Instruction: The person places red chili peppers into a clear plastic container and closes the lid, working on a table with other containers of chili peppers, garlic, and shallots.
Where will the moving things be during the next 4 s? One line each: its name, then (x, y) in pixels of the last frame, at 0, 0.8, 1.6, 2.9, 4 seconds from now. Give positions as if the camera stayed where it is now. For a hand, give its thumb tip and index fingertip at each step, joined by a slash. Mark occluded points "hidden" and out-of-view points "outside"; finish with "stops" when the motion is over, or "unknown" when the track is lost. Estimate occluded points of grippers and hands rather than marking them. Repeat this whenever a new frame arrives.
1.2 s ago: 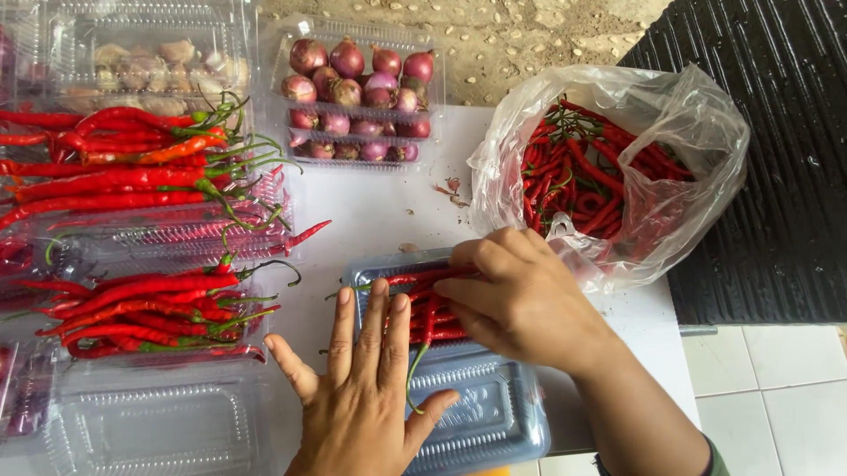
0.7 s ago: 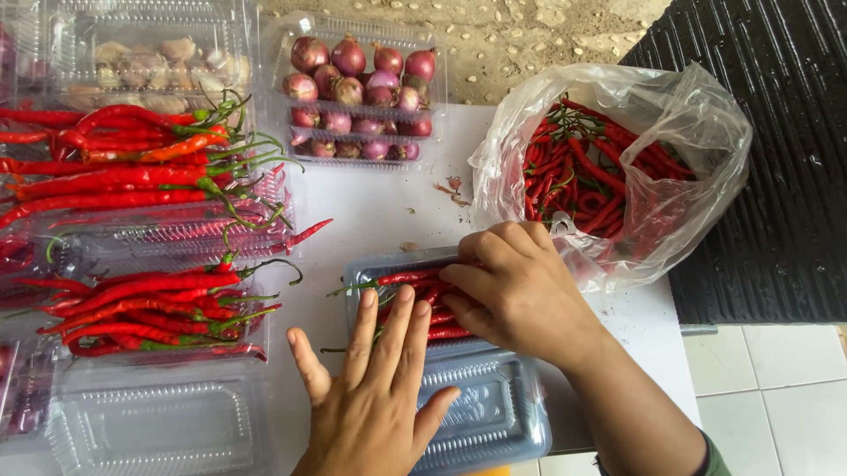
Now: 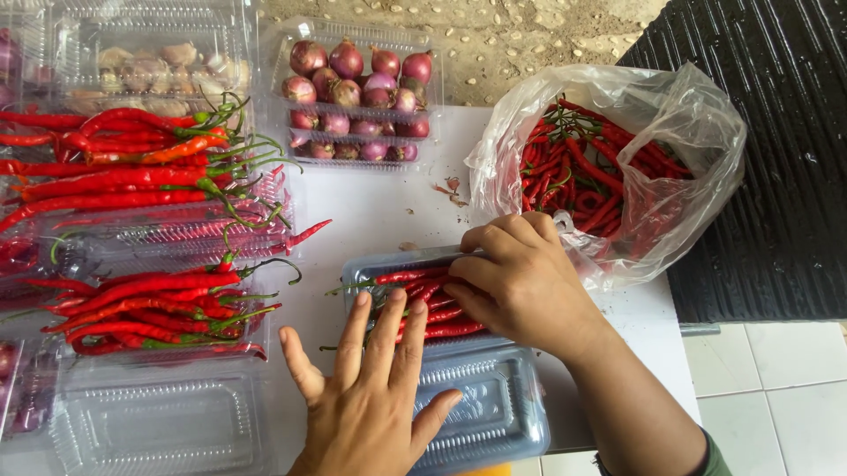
bunch of red chili peppers: (431, 304) (445, 298) (445, 298) (451, 298) (456, 308)
left hand: (463, 392)/(418, 303) (414, 388)/(424, 361) (428, 405)/(424, 360) (418, 405)/(414, 340) (427, 429)/(413, 361)
right hand: (454, 288)/(456, 269) (483, 253)/(474, 233) (550, 370)/(554, 338) (549, 378)/(552, 335) (556, 380)/(573, 297)

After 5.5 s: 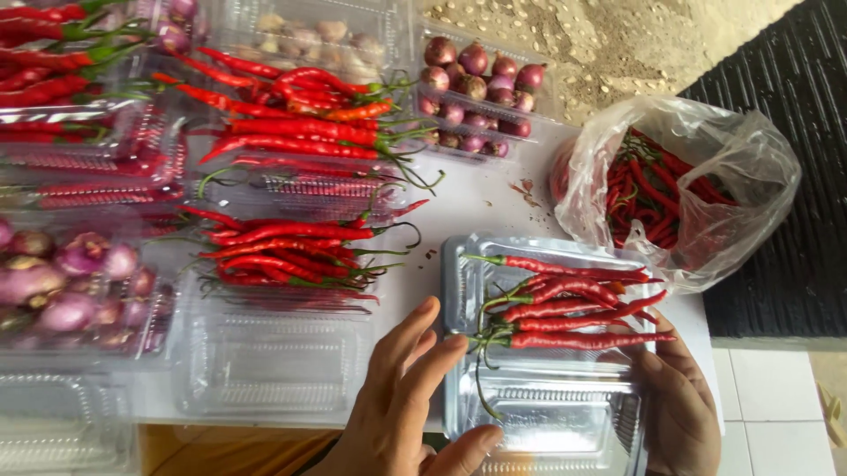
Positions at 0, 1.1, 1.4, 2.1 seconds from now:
clear plastic clamshell container: (549, 364) (398, 353) (462, 349) (524, 338)
bunch of red chili peppers: (566, 304) (404, 279) (469, 284) (531, 295)
left hand: (495, 437)/(460, 340) outside/(270, 330) (349, 391)/(369, 338) (508, 435)/(468, 327)
right hand: (647, 365)/(636, 310) (531, 334)/(519, 282) (573, 339)/(565, 280) (591, 334)/(596, 291)

